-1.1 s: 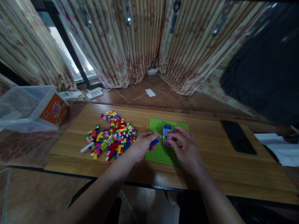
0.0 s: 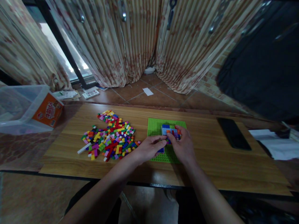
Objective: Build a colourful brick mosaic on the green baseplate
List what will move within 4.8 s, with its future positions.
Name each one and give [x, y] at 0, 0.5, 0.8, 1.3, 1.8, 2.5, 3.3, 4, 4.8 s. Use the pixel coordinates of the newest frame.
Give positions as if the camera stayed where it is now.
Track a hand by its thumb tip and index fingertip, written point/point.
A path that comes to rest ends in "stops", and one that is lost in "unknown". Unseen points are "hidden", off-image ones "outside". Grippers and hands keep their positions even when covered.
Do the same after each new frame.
blue square brick: [161, 150] [153, 138] [153, 132] [157, 130] [153, 132] [164, 148] [165, 152] [163, 146] [158, 141]
magenta brick: hidden hidden [151, 138] [158, 136] [184, 133] [170, 142] stops
left hand: [169, 141]/[169, 138] [157, 130]/[161, 134] [154, 131]/[159, 129] [159, 132]/[163, 130] [155, 135]/[158, 134] [165, 151]/[170, 143] [167, 155]/[171, 142] [164, 149]/[167, 142] [158, 142]/[159, 144]
right hand: [169, 133]/[175, 126] [168, 133]/[173, 126] [178, 129]/[178, 125] [156, 139]/[156, 137] [184, 136]/[181, 132] [173, 143]/[172, 144] [176, 137]/[179, 135] [170, 139]/[178, 135] [181, 131]/[178, 132]

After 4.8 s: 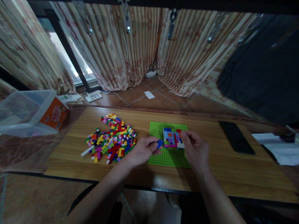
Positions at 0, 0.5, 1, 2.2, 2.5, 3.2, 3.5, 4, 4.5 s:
blue square brick: [160, 144] [158, 139] [164, 144] [167, 142] stops
small pink brick: hidden hidden hidden hidden hidden hidden [140, 147] [140, 147] [153, 142]
left hand: [160, 145]/[161, 147] [157, 140]/[160, 136] [165, 145]/[165, 142] [162, 149]/[165, 141] [162, 150]/[164, 140] [157, 143]/[163, 137] [134, 125]/[137, 120] [131, 124]/[134, 118] [141, 131]/[145, 127]
right hand: [183, 134]/[180, 135] [182, 135]/[180, 135] [165, 149]/[164, 140] [169, 145]/[168, 139] [168, 145]/[167, 140] [186, 134]/[184, 131] [155, 149]/[151, 149] [141, 147]/[138, 147] [154, 142]/[153, 142]

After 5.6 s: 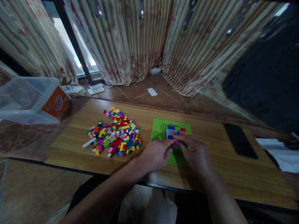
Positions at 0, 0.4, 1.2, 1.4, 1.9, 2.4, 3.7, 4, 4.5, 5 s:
small light-coloured brick: hidden hidden hidden hidden hidden hidden hidden [140, 143] [138, 145] [166, 134]
left hand: [171, 150]/[176, 142] [173, 153]/[175, 144] [174, 152]/[175, 144] [173, 152]/[175, 144] [171, 151]/[174, 143] [176, 155]/[177, 143] [146, 123]/[146, 116] [143, 121]/[144, 115] [141, 122]/[142, 116] [151, 132]/[155, 128]
right hand: [177, 141]/[172, 138] [178, 142]/[173, 139] [177, 139]/[177, 137] [178, 139]/[177, 138] [178, 138]/[177, 138] [179, 138]/[178, 138] [175, 139]/[174, 137] [147, 149]/[143, 146] [137, 148]/[134, 150] [169, 138]/[163, 136]

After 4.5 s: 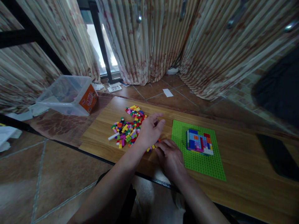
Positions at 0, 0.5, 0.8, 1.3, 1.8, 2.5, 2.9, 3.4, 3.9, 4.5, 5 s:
small light-coloured brick: [158, 144] [191, 137] [198, 144] [197, 144] [197, 143] [197, 144] [196, 143] hidden hidden hidden hidden
small orange brick: hidden hidden hidden hidden hidden hidden hidden [160, 142] [160, 141] [159, 141] [197, 146]
left hand: [164, 121]/[165, 116] [174, 132]/[177, 129] [182, 142]/[186, 139] [181, 143]/[185, 140] [182, 146]/[185, 142] [182, 147]/[185, 143] [180, 145]/[184, 141] [164, 127]/[168, 122] [162, 125]/[165, 120] [162, 126]/[165, 121] [166, 129]/[169, 125]
right hand: [157, 147]/[153, 148] [194, 141]/[187, 139] [200, 145]/[196, 140] [198, 146]/[192, 136] [198, 144]/[195, 136] [198, 143]/[198, 138] [197, 143]/[195, 139] [199, 142]/[195, 139] [161, 145]/[159, 140] [162, 143]/[158, 143] [202, 147]/[195, 145]

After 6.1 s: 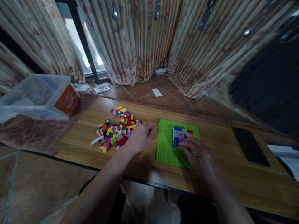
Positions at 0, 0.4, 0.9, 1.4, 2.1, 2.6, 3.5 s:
green baseplate with brick mosaic: [180, 142] [180, 142] [180, 142] [180, 142] [182, 143] [179, 146] [173, 142]
blue square brick: [177, 141] [177, 141] [177, 141] [177, 141] [177, 141] [172, 136] hidden
magenta brick: hidden hidden hidden hidden [184, 146] [174, 144] hidden
small orange brick: [180, 144] [181, 144] [181, 144] [181, 144] [181, 145] [172, 140] hidden
left hand: [154, 130]/[157, 126] [153, 131]/[157, 127] [154, 132]/[158, 130] [155, 133]/[159, 132] [174, 148]/[174, 139] [168, 140]/[168, 134] [164, 131]/[165, 123]
right hand: [182, 146]/[178, 147] [182, 146]/[180, 146] [182, 139]/[188, 131] [180, 140]/[184, 131] [195, 129]/[188, 127] [195, 131]/[190, 136] [181, 130]/[177, 126]

